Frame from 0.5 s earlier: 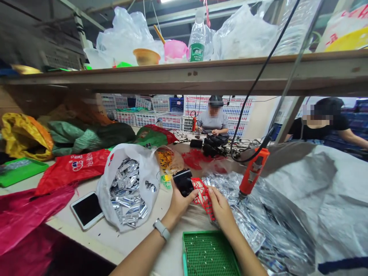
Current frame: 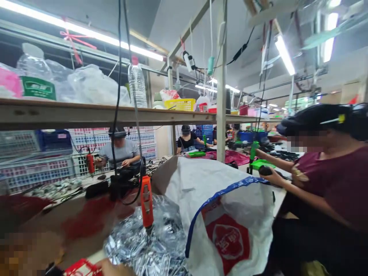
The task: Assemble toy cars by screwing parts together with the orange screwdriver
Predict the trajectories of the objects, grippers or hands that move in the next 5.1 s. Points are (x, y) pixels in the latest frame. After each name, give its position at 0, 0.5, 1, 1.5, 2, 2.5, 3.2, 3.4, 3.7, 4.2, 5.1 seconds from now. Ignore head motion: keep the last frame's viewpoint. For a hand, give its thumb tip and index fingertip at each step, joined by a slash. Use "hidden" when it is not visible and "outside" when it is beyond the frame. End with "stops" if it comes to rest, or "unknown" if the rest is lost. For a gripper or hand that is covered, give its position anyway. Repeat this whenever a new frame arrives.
red toy car roll cage: outside outside outside (91, 263) (83, 273) (84, 263) outside (83, 275) (86, 271) outside outside

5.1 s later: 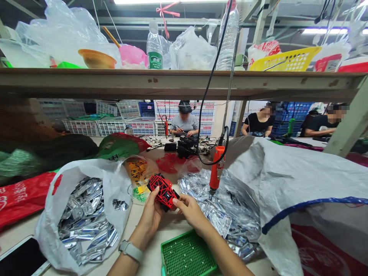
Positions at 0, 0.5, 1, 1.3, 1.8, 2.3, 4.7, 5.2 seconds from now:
left hand: (160, 186)/(164, 184) (164, 189)/(163, 183) (167, 189)/(164, 185) (167, 189)/(163, 184) (168, 190)/(163, 184) (164, 189)/(160, 182) (170, 189)/(163, 186) (166, 193)/(167, 185)
right hand: (171, 198)/(172, 206) (169, 204)/(171, 202) (171, 201)/(172, 203) (167, 204)/(170, 206) (226, 183)/(222, 186) (219, 197)/(219, 195) unknown

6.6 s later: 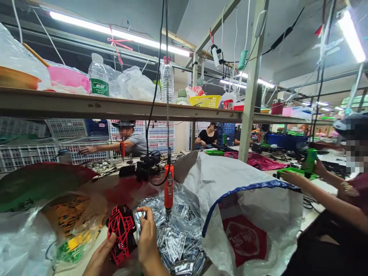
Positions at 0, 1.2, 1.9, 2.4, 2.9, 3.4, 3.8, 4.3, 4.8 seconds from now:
black toy car chassis: (122, 235) hidden (114, 230) (111, 233) (115, 231) (117, 231) (118, 233) stops
red toy car roll cage: (120, 232) hidden (113, 226) (109, 230) (114, 229) (116, 229) (111, 238) (114, 233) (115, 232)
silver toy car panel: (140, 219) (132, 223) (128, 228) (125, 233) (136, 218) (131, 223) (120, 227) (123, 228) (127, 222)
right hand: (143, 219)/(136, 212) (123, 230)/(131, 213) (123, 235)/(120, 226) (121, 243)/(119, 227) (130, 223)/(129, 216) (128, 224)/(126, 220) (125, 228)/(117, 225) (129, 226)/(122, 224) (127, 227)/(127, 220)

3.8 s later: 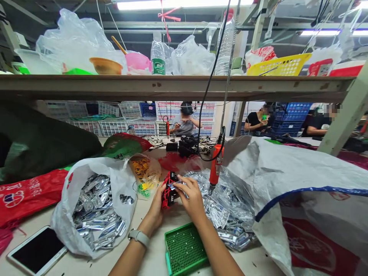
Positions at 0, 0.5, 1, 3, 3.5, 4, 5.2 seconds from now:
black toy car chassis: (171, 190) (170, 190) (171, 190) (168, 190) (169, 190) (171, 197) (172, 198)
silver toy car panel: (174, 186) (176, 188) (178, 185) (171, 192) (171, 193) (171, 194) (172, 198)
left hand: (165, 185)/(166, 180) (173, 186)/(167, 180) (174, 187)/(167, 181) (175, 193)/(163, 182) (175, 196)/(163, 184) (174, 197)/(163, 185) (179, 204)/(168, 181)

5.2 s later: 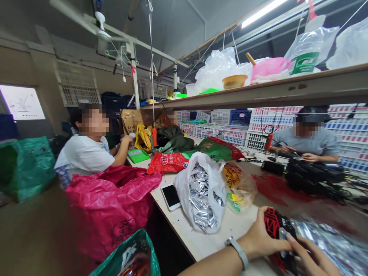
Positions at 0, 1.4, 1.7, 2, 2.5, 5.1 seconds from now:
black toy car chassis: (286, 239) (288, 231) (278, 228) (284, 233) (278, 224) (283, 242)
red toy car roll cage: (274, 232) (278, 230) (269, 224) (271, 227) (267, 219) (272, 241)
silver toy car panel: (284, 239) (290, 242) (284, 228) (283, 232) (281, 226) (283, 241)
left hand: (310, 261)/(274, 211) (312, 268)/(273, 210) (297, 238)/(266, 207) (288, 227)/(266, 207) (285, 220)/(263, 204) (295, 245)/(270, 219)

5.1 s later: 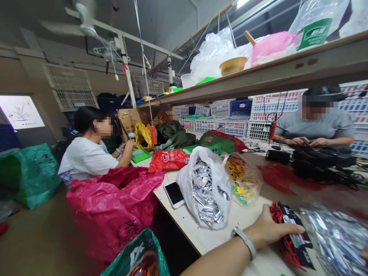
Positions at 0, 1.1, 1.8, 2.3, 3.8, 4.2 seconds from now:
black toy car chassis: (296, 235) (286, 227) stops
red toy car roll cage: (284, 234) (278, 227) stops
silver toy car panel: (296, 234) (288, 228) stops
left hand: (310, 238)/(280, 211) (296, 222)/(277, 207) (292, 218)/(277, 208) stops

